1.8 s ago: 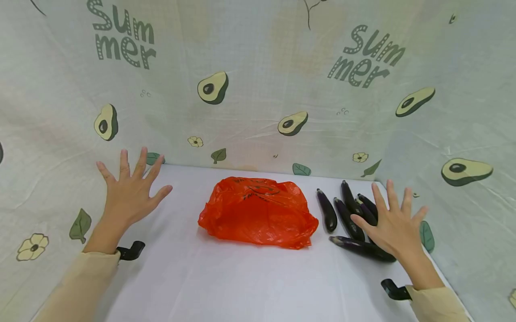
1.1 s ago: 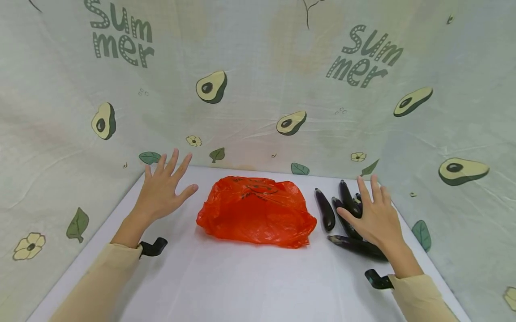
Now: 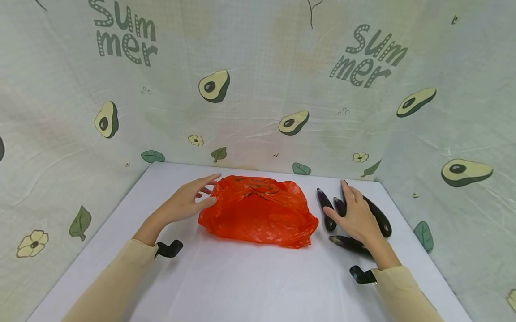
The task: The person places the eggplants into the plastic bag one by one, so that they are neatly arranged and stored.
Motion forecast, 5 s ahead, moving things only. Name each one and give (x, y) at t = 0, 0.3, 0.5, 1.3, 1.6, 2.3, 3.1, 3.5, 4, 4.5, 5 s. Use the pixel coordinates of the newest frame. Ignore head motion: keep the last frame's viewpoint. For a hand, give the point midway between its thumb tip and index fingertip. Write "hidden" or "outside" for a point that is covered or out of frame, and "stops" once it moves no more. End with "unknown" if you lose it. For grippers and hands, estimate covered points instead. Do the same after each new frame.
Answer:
left hand: (218, 189) (220, 195) (222, 197) (225, 204) (224, 204) (225, 201) (228, 198) (230, 199) (227, 199) (228, 198) (232, 197)
right hand: (339, 196) (332, 199) (330, 200) (328, 206) (328, 209) (327, 214) (330, 215) stops

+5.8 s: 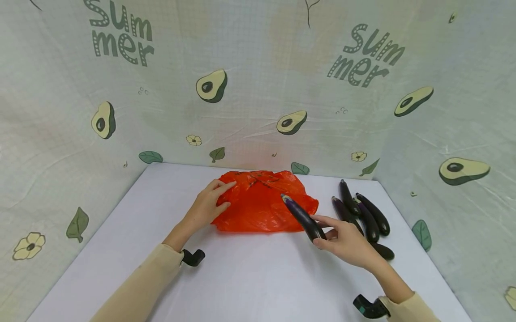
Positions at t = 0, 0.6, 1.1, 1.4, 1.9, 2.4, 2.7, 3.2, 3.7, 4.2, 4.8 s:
dark purple eggplant: (304, 218) (292, 208) (291, 204) stops
right hand: (314, 233) (301, 221) (297, 214) (300, 214) (301, 217) (302, 215) (303, 213) (303, 213) (304, 213) (306, 212) (342, 215)

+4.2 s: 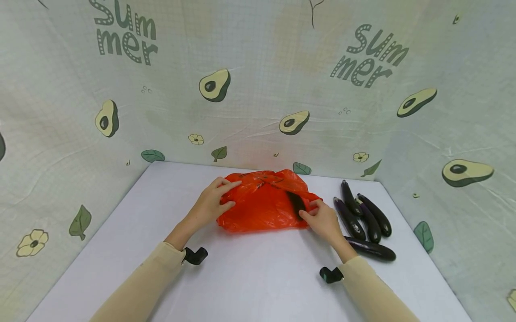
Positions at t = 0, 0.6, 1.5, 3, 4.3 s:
dark purple eggplant: (364, 248) (364, 248) (364, 248) (358, 248) (329, 221)
right hand: (308, 212) (344, 215) (385, 246) (379, 261) (345, 235)

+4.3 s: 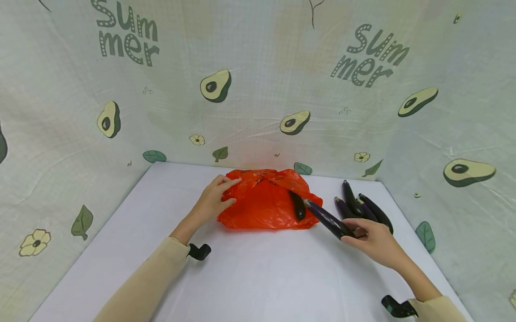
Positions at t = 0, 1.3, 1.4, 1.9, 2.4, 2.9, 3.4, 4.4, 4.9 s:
dark purple eggplant: (330, 221) (293, 200) stops
right hand: (345, 234) (301, 211) (299, 210) (296, 210) (296, 213) (297, 214) (298, 211) (311, 210) (348, 212)

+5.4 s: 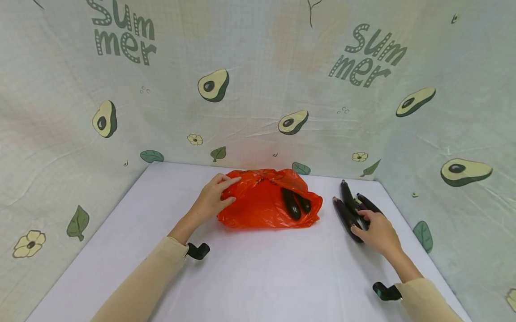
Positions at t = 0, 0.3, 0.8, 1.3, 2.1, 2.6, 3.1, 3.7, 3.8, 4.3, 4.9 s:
dark purple eggplant: (347, 219) (347, 219) (347, 219) (345, 219) (346, 218) (345, 218) (348, 217) (344, 209) (342, 207) (330, 203) (313, 208)
right hand: (360, 223) (358, 223) (356, 226) (353, 228) (353, 229) (352, 229) (354, 228) (351, 222) (349, 221) (338, 219) (320, 223)

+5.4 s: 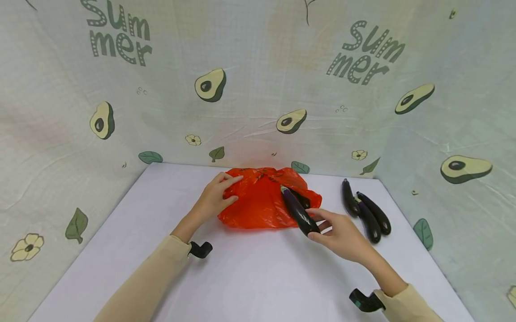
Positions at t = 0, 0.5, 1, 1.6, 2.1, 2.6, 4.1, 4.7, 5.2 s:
dark purple eggplant: (299, 212) (296, 208) (287, 204) (285, 202) stops
right hand: (309, 227) (303, 221) (293, 215) (289, 212) (288, 213) (287, 213) (288, 209) (289, 210) (305, 207)

